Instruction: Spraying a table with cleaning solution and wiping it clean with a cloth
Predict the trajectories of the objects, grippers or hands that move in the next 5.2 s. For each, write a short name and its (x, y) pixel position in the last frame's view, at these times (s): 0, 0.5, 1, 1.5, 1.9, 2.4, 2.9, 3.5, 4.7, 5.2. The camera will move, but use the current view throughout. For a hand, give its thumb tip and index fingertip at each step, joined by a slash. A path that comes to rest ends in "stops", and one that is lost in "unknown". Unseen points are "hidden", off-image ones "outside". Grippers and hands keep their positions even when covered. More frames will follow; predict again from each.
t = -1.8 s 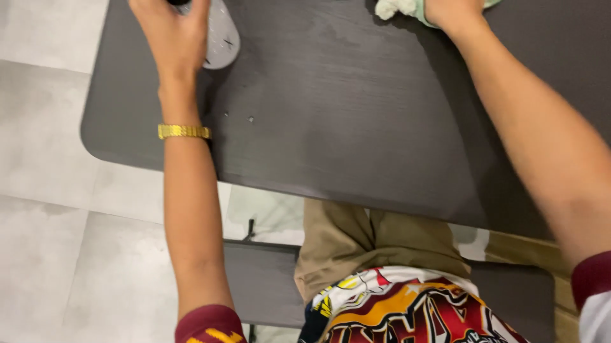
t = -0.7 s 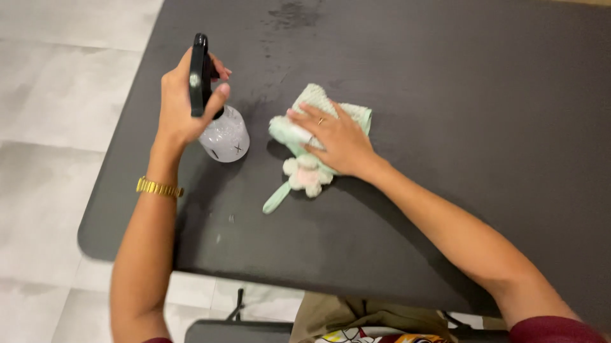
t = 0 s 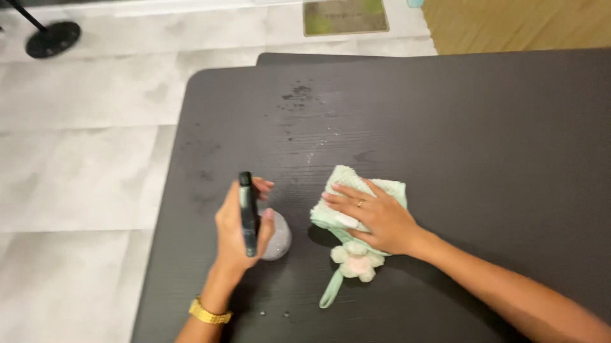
clear spray bottle with black trigger: (262, 227) (251, 219) (260, 214) (247, 212) (241, 211) stops
mint green cloth with plush flower: (358, 217) (349, 221) (349, 211) (351, 154) (331, 209) (353, 182) (332, 184) (390, 160) (379, 154) (357, 93)
left hand: (269, 205)/(263, 193) (256, 204)/(259, 179) (270, 205)/(261, 174) (256, 204)/(247, 174) (250, 203)/(238, 171) (251, 198)/(241, 167) (251, 200)/(242, 170) (249, 204)/(240, 173) (248, 200)/(235, 166) (249, 200)/(237, 169)
right hand: (345, 229)/(328, 206) (336, 233)/(318, 206) (334, 222)/(317, 195) (333, 159)/(322, 134) (320, 224)/(297, 193) (341, 190)/(324, 166) (321, 196)/(300, 168) (380, 167)/(364, 142) (365, 159)/(353, 135) (336, 94)/(337, 71)

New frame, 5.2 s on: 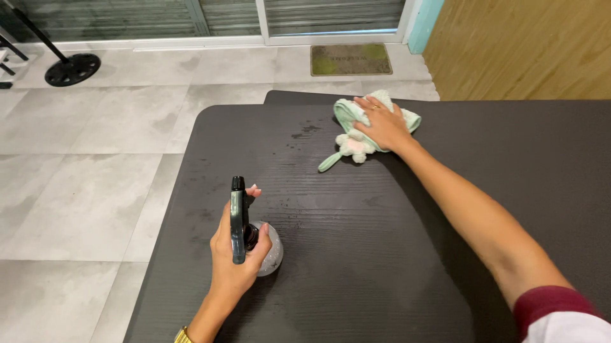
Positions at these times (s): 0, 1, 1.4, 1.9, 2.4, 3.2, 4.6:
clear spray bottle with black trigger: (253, 237) (256, 243) (255, 245) (263, 247) (260, 243) (276, 248) (266, 235)
mint green cloth with plush flower: (372, 123) (342, 217) (352, 177) (358, 171) (356, 174) (316, 145) (308, 183)
left hand: (263, 228)/(253, 195) (268, 231)/(254, 197) (266, 234)/(253, 199) (275, 238)/(262, 205) (277, 240)/(264, 207) (288, 234)/(271, 199) (278, 222)/(248, 192)
right hand: (352, 123)/(353, 101) (326, 231)/(306, 206) (333, 184)/(324, 157) (337, 175)/(331, 149) (339, 175)/(333, 149) (297, 150)/(292, 127) (291, 196)/(276, 171)

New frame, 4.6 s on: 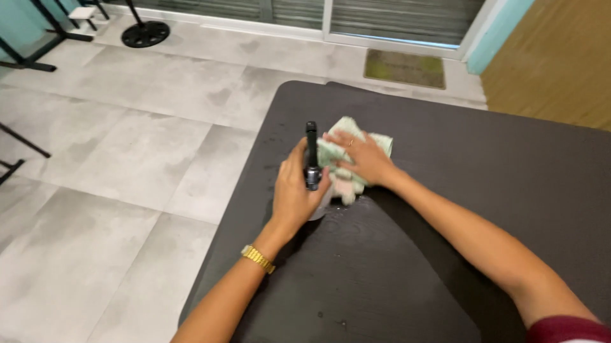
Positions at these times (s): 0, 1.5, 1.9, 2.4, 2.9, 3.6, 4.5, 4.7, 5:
clear spray bottle with black trigger: (316, 181) (304, 180) (288, 196) (291, 194) (286, 180) (283, 180) (294, 174) (294, 175) (298, 178)
mint green cloth with plush flower: (353, 155) (322, 128) (385, 134) (376, 124) (326, 160) (341, 130) (382, 113) (356, 103) (321, 102)
left hand: (327, 172)/(308, 141) (314, 169)/(296, 140) (304, 172)/(295, 179) (302, 169)/(295, 169) (293, 162)/(285, 150) (292, 160)/(285, 150) (299, 157)/(295, 142) (299, 157)/(296, 142) (304, 160)/(299, 145)
right hand: (336, 164)/(326, 141) (305, 138)/(303, 119) (366, 136)/(368, 116) (356, 121)/(362, 105) (300, 170)/(299, 145) (322, 130)/(324, 111) (358, 116)/(361, 93) (333, 104)/(339, 85) (297, 103)/(302, 88)

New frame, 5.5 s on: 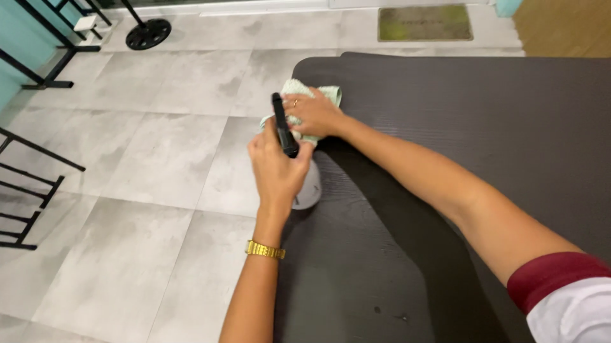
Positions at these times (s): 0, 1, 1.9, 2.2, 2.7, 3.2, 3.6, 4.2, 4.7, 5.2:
clear spray bottle with black trigger: (298, 162) (288, 157) (283, 151) (286, 150) (278, 151) (277, 150) (271, 154) (275, 152) (282, 150) (241, 182)
mint green cloth with plush flower: (305, 111) (446, 165) (436, 217) (426, 152) (403, 240) (455, 149) (340, 167) (439, 175) (357, 117) (371, 199)
left hand: (303, 144)/(283, 121) (296, 138)/(291, 119) (291, 137)/(285, 116) (291, 134)/(286, 113) (285, 134)/(277, 113) (282, 133)/(277, 115) (274, 138)/(271, 118) (281, 138)/(277, 117) (290, 135)/(287, 112) (249, 169)/(259, 152)
right hand: (287, 130)/(280, 114) (422, 177)/(410, 154) (418, 235)/(399, 209) (404, 165)/(392, 142) (391, 264)/(366, 237) (431, 159)/(420, 127) (323, 185)/(308, 158) (423, 191)/(401, 162) (335, 130)/(326, 106) (366, 224)/(339, 204)

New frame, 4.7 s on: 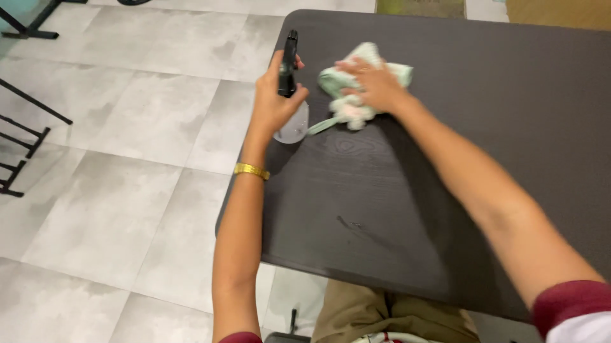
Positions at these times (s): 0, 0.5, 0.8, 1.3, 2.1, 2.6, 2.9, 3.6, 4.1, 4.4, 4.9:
clear spray bottle with black trigger: (290, 101) (248, 127) (228, 199) (233, 220) (237, 231) (242, 232) stops
mint green cloth with plush flower: (363, 83) (369, 160) (426, 109) (311, 106) (419, 142) (356, 181) (302, 162) (347, 178) (302, 156) (303, 158) (341, 181)
left hand: (299, 87)/(299, 62) (257, 115)/(268, 99) (241, 191)/(249, 165) (245, 212)/(252, 193) (254, 215)/(255, 215) (256, 219)/(262, 211) (250, 222)/(260, 206) (248, 226)/(258, 208) stops
right hand: (340, 94)/(334, 70) (362, 182)/(338, 162) (411, 120)/(395, 97) (298, 124)/(288, 106) (403, 161)/(386, 138) (342, 202)/(318, 178) (287, 182)/(269, 161) (334, 200)/(311, 181) (287, 172)/(272, 153) (287, 173)/(273, 154) (329, 200)/(307, 180)

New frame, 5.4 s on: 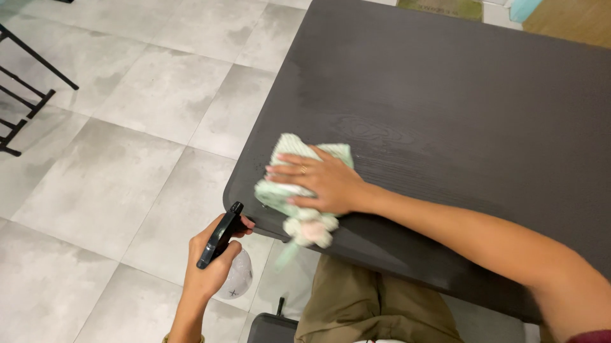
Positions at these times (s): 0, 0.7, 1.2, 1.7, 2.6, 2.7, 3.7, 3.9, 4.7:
clear spray bottle with black trigger: (227, 255) (228, 251) (229, 253) (228, 252) (225, 266) (225, 267) (226, 272) (225, 272) (212, 282)
mint green cloth with plush flower: (304, 183) (350, 218) (315, 195) (326, 213) (364, 137) (336, 127) (297, 126) (264, 118) (244, 188)
left hand: (232, 250)/(249, 228) (232, 247)/(249, 226) (232, 249)/(249, 227) (231, 248)/(248, 227) (228, 262)/(243, 239) (228, 262)/(243, 240) (231, 268)/(244, 242) (231, 267)/(243, 242) (221, 272)/(226, 247)
right hand: (287, 202)/(266, 179) (339, 240)/(313, 217) (298, 215)/(278, 191) (311, 237)/(288, 213) (344, 153)/(329, 124) (318, 143)/(303, 117) (279, 145)/(265, 117) (240, 133)/(246, 116) (232, 219)/(227, 206)

